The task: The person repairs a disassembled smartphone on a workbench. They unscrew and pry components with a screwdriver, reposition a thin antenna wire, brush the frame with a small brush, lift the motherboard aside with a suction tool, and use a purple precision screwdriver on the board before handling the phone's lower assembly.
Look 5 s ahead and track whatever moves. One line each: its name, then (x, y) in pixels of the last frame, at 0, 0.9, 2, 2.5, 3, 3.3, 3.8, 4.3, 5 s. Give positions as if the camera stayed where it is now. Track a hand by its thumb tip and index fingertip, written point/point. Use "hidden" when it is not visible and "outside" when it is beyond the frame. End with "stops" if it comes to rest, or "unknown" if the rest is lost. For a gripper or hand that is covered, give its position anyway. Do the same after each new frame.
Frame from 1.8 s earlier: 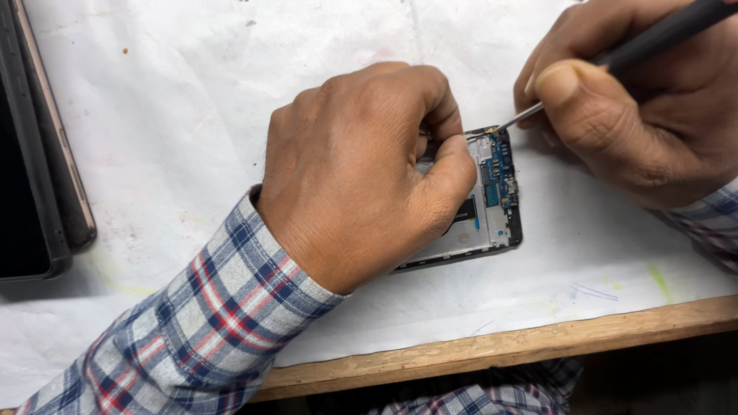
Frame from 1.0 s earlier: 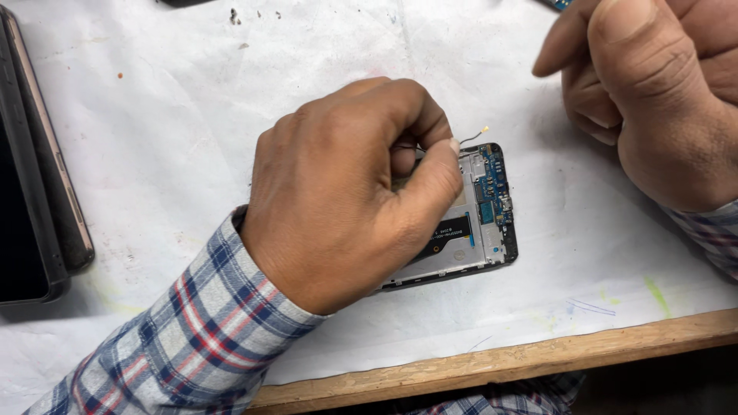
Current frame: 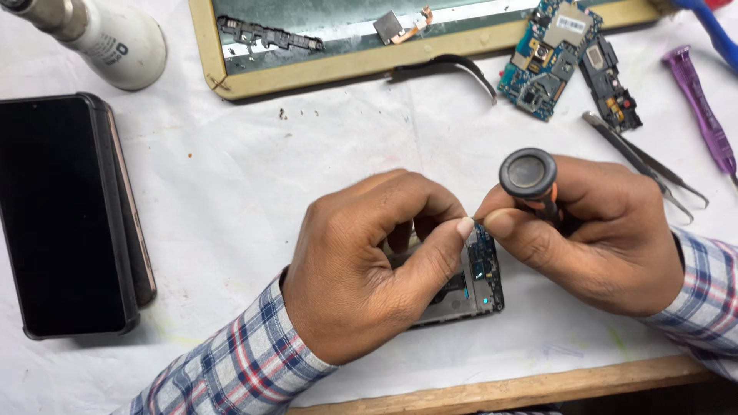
black and orange screwdriver: (542, 202) (571, 142) (558, 142) (625, 44) (625, 50) (559, 123) (568, 110) (564, 117) (575, 116)
thin black antenna wire: (475, 220) (450, 158) (450, 158) (447, 161) (447, 166) (452, 173) (463, 175) (473, 168) (466, 158)
left hand: (465, 230)/(455, 229) (432, 170)/(429, 180) (430, 169)/(431, 180) (429, 174)/(427, 184) (430, 179)/(428, 189) (433, 185)/(431, 192) (442, 185)/(438, 186) (441, 160)/(437, 150) (427, 146)/(421, 141)
right hand: (508, 225)/(487, 220) (527, 192)/(517, 169) (520, 189)/(512, 171) (616, 89)/(547, 120) (617, 92)/(541, 133) (524, 185)/(507, 164) (528, 172)/(521, 169) (530, 178)/(527, 163) (542, 170)/(536, 162)

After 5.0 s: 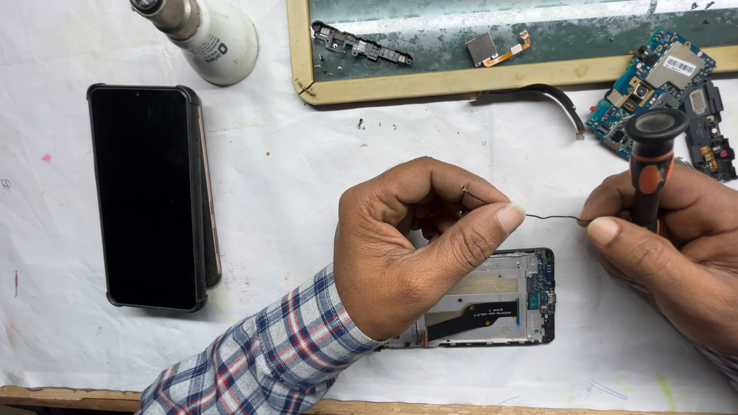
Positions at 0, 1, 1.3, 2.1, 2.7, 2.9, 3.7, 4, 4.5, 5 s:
black and orange screwdriver: (649, 182) (662, 179) (672, 180) (596, 251) (632, 231) (644, 218) (572, 249) (569, 251) (592, 238) (599, 271)
thin black antenna wire: (530, 216) (528, 205) (529, 208) (496, 281) (524, 299) (521, 297) (514, 295) (511, 297) (521, 290) (496, 264)
left hand: (508, 224)/(498, 211) (474, 195)/(466, 191) (468, 191)/(464, 188) (506, 313)/(499, 286) (506, 304)/(493, 301) (502, 303)/(493, 301) (497, 316)/(486, 307) (494, 317)/(483, 308) (505, 314)/(493, 309) (474, 248)/(472, 244)
right hand: (604, 231)/(596, 218) (609, 234)/(606, 231) (603, 240)/(603, 229) (571, 287)/(566, 271) (586, 281)/(582, 251) (599, 266)/(597, 238) (549, 294)/(558, 268) (545, 295)/(558, 272) (561, 278)/(570, 258) (578, 325)/(560, 293)

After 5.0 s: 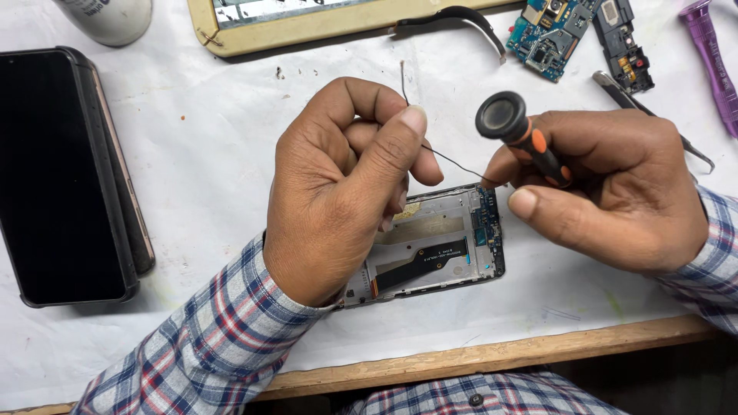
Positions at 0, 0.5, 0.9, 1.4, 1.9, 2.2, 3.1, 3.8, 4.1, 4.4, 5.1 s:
black and orange screwdriver: (534, 144) (526, 146) (516, 160) (545, 102) (529, 116) (522, 126) (501, 145) (491, 142) (504, 127) (500, 139) (498, 143)
thin black antenna wire: (436, 151) (464, 171) (467, 179) (457, 187) (462, 193) (465, 194) (465, 194) (465, 194) (465, 194) (465, 194) (439, 198)
left hand: (407, 126)/(409, 131) (460, 192)/(455, 147) (452, 189)/(449, 176) (435, 195)/(428, 195) (415, 205)/(428, 203) (427, 202)/(424, 212) (424, 208)/(422, 215) (425, 201)/(423, 213) (422, 207)/(423, 217) (432, 209)/(424, 218) (414, 208)/(411, 207)
right hand: (521, 201)/(503, 176) (512, 190)/(508, 184) (508, 194)/(503, 179) (521, 152)/(517, 134) (510, 164)/(512, 141) (505, 175)/(506, 147) (493, 195)/(497, 155) (491, 191)/(494, 162) (495, 185)/(502, 161) (497, 186)/(507, 165) (484, 197)/(501, 163)

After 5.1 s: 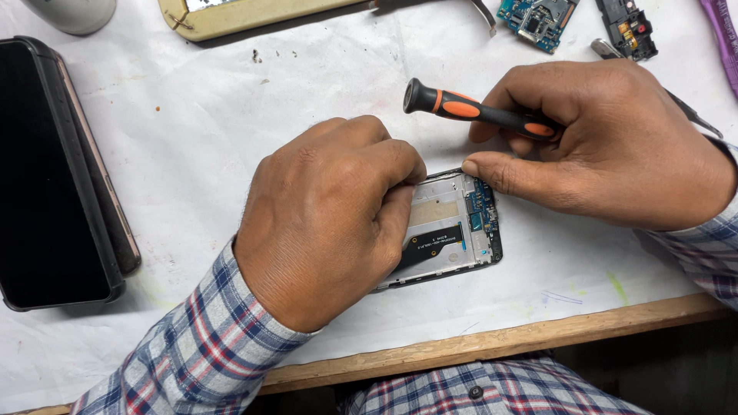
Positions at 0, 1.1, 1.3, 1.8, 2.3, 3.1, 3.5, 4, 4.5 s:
black and orange screwdriver: (494, 115) (492, 117) (492, 117) (492, 119) (493, 120) (507, 103) (507, 105) (514, 89) hidden
thin black antenna wire: (432, 176) (452, 173) (453, 173) (439, 178) (431, 182) hidden hidden hidden (420, 197)
left hand: (406, 187)/(403, 186) (419, 199)/(432, 187) (416, 202)/(429, 184) (409, 199)/(409, 184) (396, 190)/(402, 184) (434, 230)/(467, 217) (429, 235)/(457, 220) (424, 215)/(442, 197) (399, 172)/(407, 151)
right hand: (481, 173)/(498, 137) (483, 170)/(498, 134) (481, 170)/(499, 134) (481, 174)/(496, 135) (483, 173)/(495, 139) (490, 143)/(508, 140) (492, 146)/(510, 142) (508, 119)/(511, 104) outside

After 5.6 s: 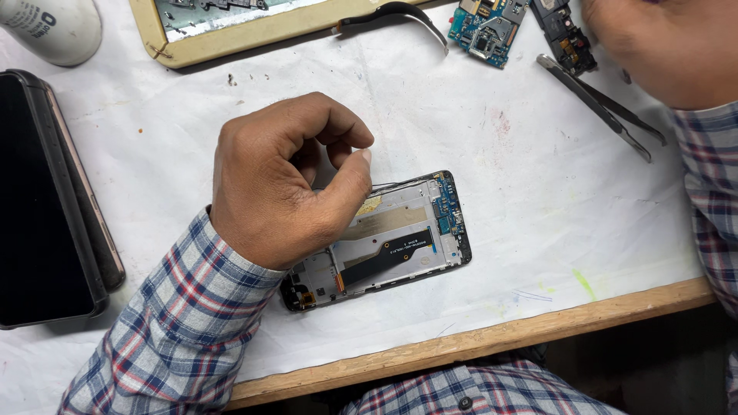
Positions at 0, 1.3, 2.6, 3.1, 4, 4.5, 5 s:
black plastic speaker module: (564, 32) hidden (437, 168) (352, 160) (400, 156) (418, 172) (417, 166)
small blue brush: hidden hidden outside (638, 5) (586, 25) (459, 132) (459, 128)
left hand: (355, 157)/(358, 143) (378, 150)/(375, 117) (411, 187)/(413, 167) (366, 144)/(361, 127) (402, 165)/(409, 84) (422, 204)/(441, 108) (429, 219)/(438, 95)
right hand: (595, 22)/(603, 28) (537, 86)/(566, 57) (466, 196)/(452, 160) (595, 15)/(606, 12) (575, 68)/(577, 26) (475, 157)/(453, 118) (475, 141)/(466, 106)

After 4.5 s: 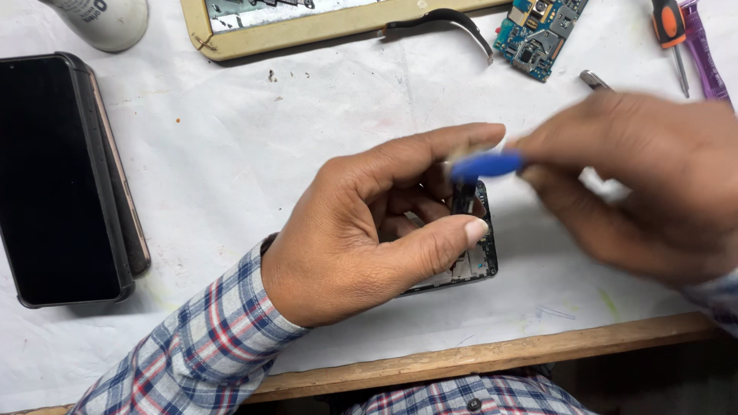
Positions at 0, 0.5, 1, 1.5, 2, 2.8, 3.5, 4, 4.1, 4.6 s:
black plastic speaker module: (464, 196) (463, 190) (458, 192) (459, 201) (456, 188) (457, 185) (480, 230) (480, 236) (474, 216) (447, 157)
small blue brush: (513, 160) (511, 155) (515, 150) (506, 177) (514, 161) (502, 168) (576, 74) (544, 87) (546, 99) (492, 169)
left hand: (467, 230)/(491, 132) (476, 247)/(488, 119) (477, 256)/(488, 119) (477, 262)/(493, 130) (472, 251)/(479, 126) (475, 250)/(476, 138) (485, 298)/(506, 186) (479, 287)/(506, 189) (475, 272)/(493, 173) (461, 225)/(460, 125)
right hand: (520, 184)/(503, 144) (520, 167)/(516, 132) (526, 176)/(515, 141) (529, 204)/(509, 173) (541, 177)/(524, 141) (529, 178)/(512, 148) (582, 110)/(585, 73) (557, 119)/(553, 89) (556, 125)/(549, 98) (522, 175)/(516, 141)

